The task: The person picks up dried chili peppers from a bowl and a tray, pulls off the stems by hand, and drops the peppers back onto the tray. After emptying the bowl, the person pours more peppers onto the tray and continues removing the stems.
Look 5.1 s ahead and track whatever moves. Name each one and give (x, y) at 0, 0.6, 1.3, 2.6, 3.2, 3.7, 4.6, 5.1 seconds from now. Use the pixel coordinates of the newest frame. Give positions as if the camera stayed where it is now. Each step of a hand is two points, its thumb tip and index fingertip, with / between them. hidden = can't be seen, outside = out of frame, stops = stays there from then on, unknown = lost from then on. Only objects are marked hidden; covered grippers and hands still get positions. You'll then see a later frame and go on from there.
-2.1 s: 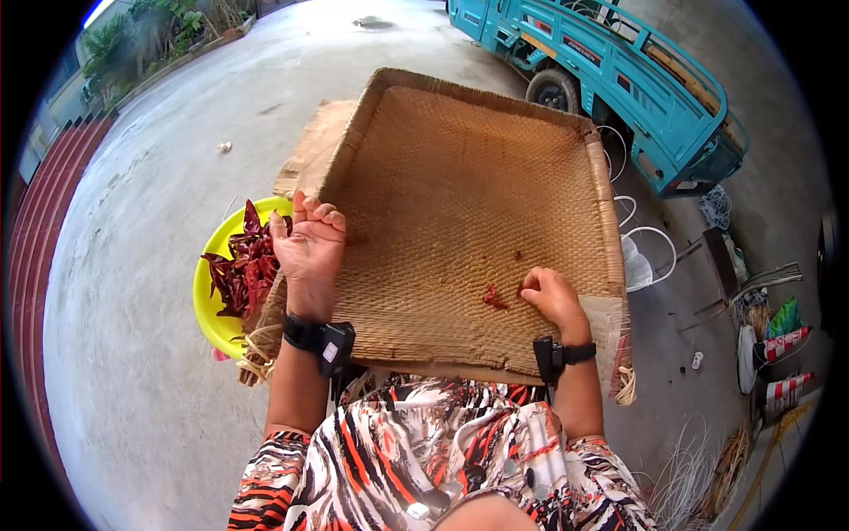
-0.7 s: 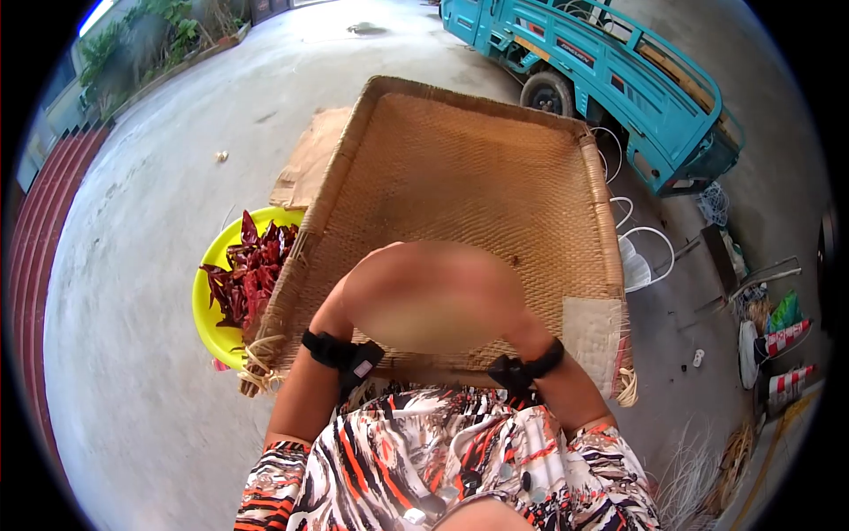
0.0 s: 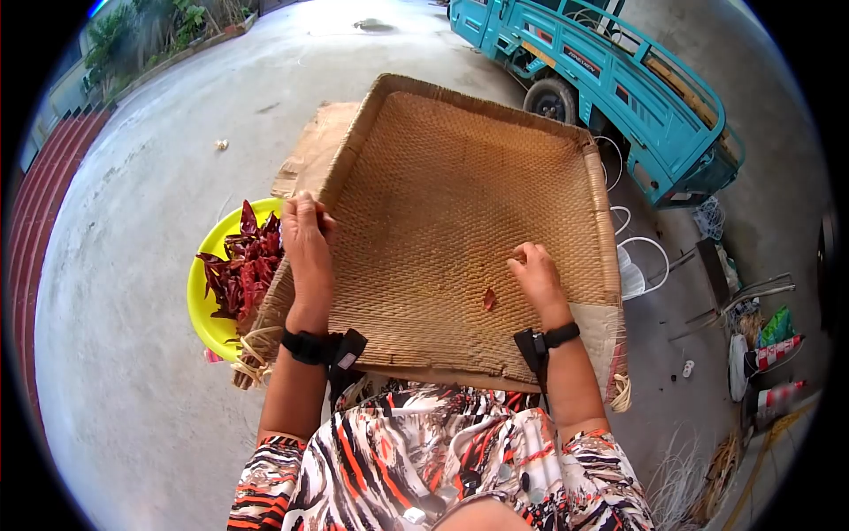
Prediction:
yellow plastic bowl: (243, 279) (243, 279) (243, 279) (243, 279) (243, 279) (243, 279) (154, 282) (176, 190)
pile of dried red chili peppers: (244, 268) (244, 268) (244, 268) (244, 268) (244, 268) (244, 268) (154, 279) (189, 178)
small red chili piece: (488, 300) (490, 298) (486, 299) (439, 342) hidden hidden hidden hidden
left hand: (305, 199)/(311, 204) (344, 211)/(339, 198) (434, 271)/(431, 268) (392, 247)/(396, 266) (161, 231)/(166, 233) (216, 326)/(205, 325) (163, 345)/(165, 346) (147, 254)/(164, 244)
right hand: (513, 262)/(519, 255) (499, 302)/(492, 293) (494, 300)/(492, 294) (434, 289)/(432, 287) (435, 333)/(441, 327) (391, 242)/(401, 239) (381, 288)/(374, 274) (394, 243)/(379, 217)

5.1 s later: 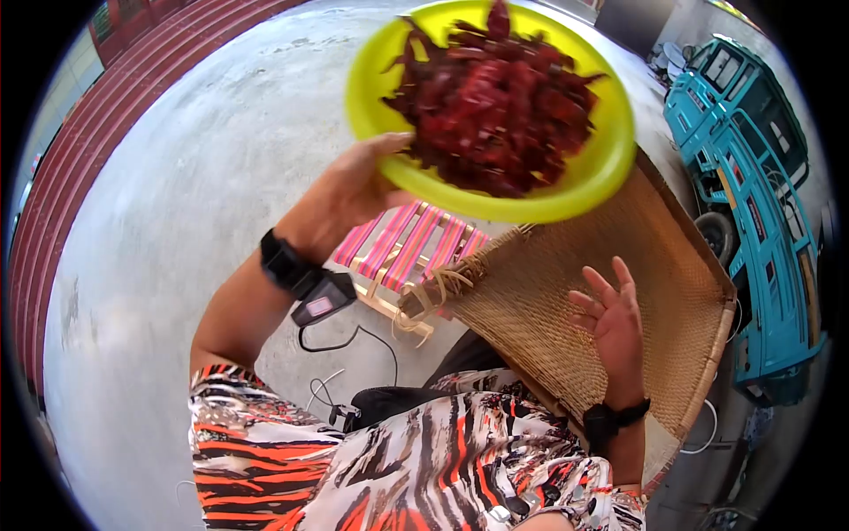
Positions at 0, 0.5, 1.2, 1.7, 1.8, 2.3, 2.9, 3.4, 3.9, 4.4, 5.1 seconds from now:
yellow plastic bowl: (491, 109) (611, 241) (708, 309) (715, 324) (714, 323) (713, 317) (730, 324) (738, 330) (738, 338) (738, 330) (730, 302)
pink striped folding stool: (405, 250) (405, 250) (412, 251) (364, 289) (333, 305) (340, 279) (359, 245) stops
pile of dried red chili peppers: (491, 106) (612, 239) (701, 305) (708, 317) (705, 316) (702, 312) (687, 315) (631, 324) (625, 318) stops
slender dried red chili pepper: hidden hidden hidden (457, 252) (457, 252) (457, 252) (457, 252) (457, 252) (456, 257) (456, 250) (549, 121)
left hand: (412, 133)/(425, 138) (519, 204)/(525, 198) (385, 258)/(392, 258) (330, 273)/(335, 274) (305, 285)/(313, 282) (297, 290)/(307, 289) (433, 264)/(444, 258) (458, 268)/(458, 264) (456, 274)/(456, 272) (463, 266)/(460, 261) (533, 141)/(552, 136)
right hand: (630, 294)/(613, 261) (651, 339)/(650, 317) (698, 382)/(700, 377) (705, 392)/(701, 389) (704, 390)/(700, 386) (706, 386)/(701, 384) (721, 402)/(728, 400) (725, 405)/(727, 404) (722, 400)/(720, 398) (722, 394)/(726, 390) (729, 394)/(739, 391)

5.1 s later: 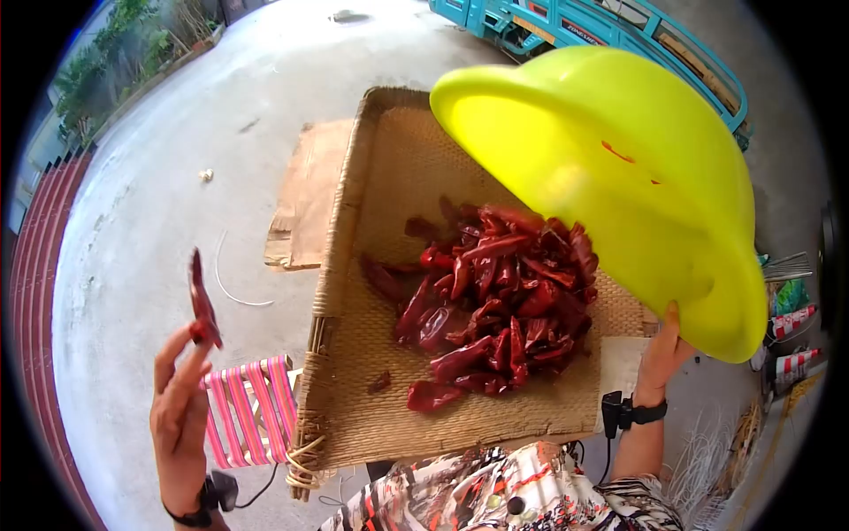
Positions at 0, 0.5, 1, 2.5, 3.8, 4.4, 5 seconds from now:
yellow plastic bowl: (613, 186) (714, 193) (665, 198) (685, 301) (661, 364) (719, 433) (719, 433)
pink striped folding stool: (249, 412) (249, 412) (253, 413) (276, 386) stops
left hand: (196, 388)/(206, 345) (484, 405)/(514, 348) (238, 447)/(244, 452) (268, 420)/(274, 413) (523, 415)/(529, 391) (498, 367)/(497, 351) (560, 339)/(550, 312)
right hand: (675, 307)/(689, 290) (679, 305)/(683, 289) (651, 300)/(648, 286) (580, 291)/(554, 262) (633, 401)/(628, 391) (635, 401)/(638, 377) (583, 337)/(590, 325)

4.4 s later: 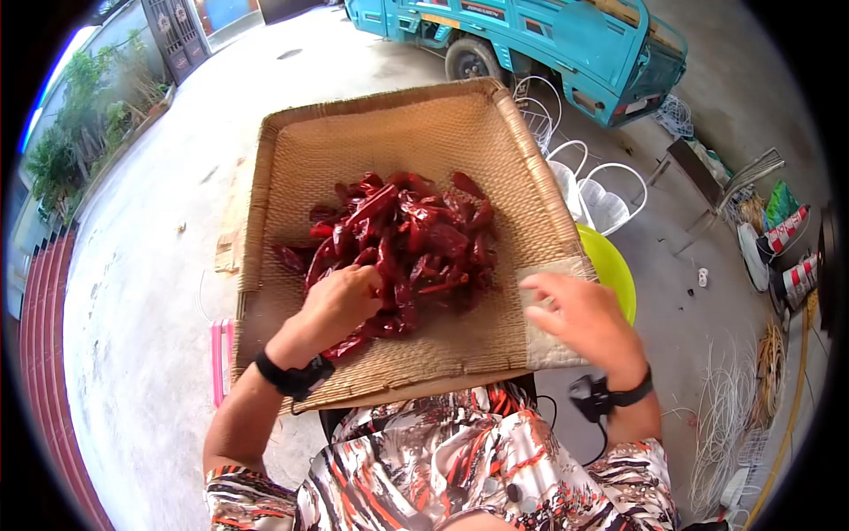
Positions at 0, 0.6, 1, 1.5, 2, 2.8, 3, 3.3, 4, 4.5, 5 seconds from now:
dried red chili pepper: hidden (434, 242) (419, 269) (589, 232) hidden hidden hidden hidden hidden hidden hidden
dried red chili pepper: hidden hidden hidden hidden (415, 241) (411, 281) (426, 274) (584, 224) hidden hidden hidden
dried red chili pepper: hidden hidden hidden hidden hidden hidden hidden hidden (347, 298) (396, 296) (405, 299)
left hand: (376, 303)/(373, 288) (419, 259)/(410, 239) (399, 253)/(400, 244) (418, 267)/(406, 236) (425, 250)/(411, 223) (388, 247)/(406, 274) (384, 253)/(405, 275) (367, 279)/(355, 272) (352, 305)/(345, 291) (391, 303)/(391, 287) (386, 305)/(392, 294)
right hand: (535, 311)/(532, 284) (455, 256)/(461, 243) (426, 282)/(421, 264) (598, 242)/(604, 226) (570, 255)/(581, 234) (433, 285)/(426, 277) (454, 276)/(448, 266) (595, 238)/(599, 226) (529, 266)/(528, 248) (421, 279)/(418, 278) (433, 280)/(428, 281)

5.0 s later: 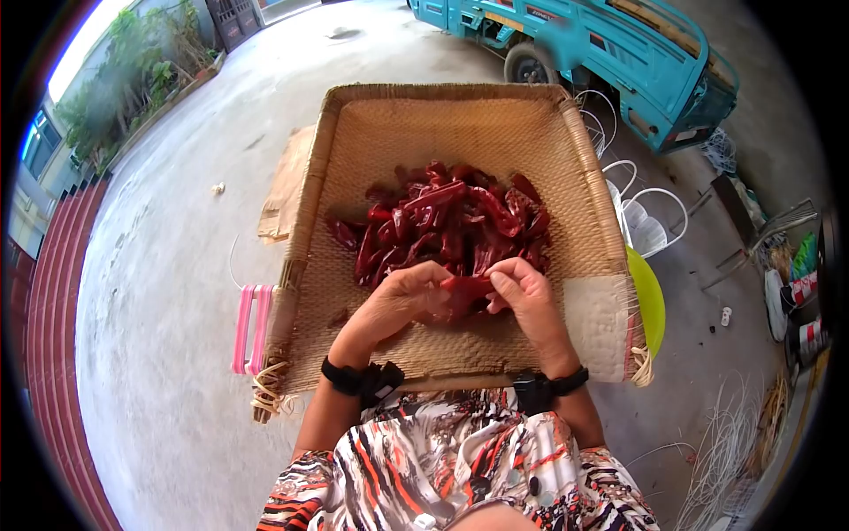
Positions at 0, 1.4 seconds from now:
dried red chili pepper: (466, 289) (445, 301)
right hand: (495, 275)/(489, 275) (460, 317)/(454, 287)

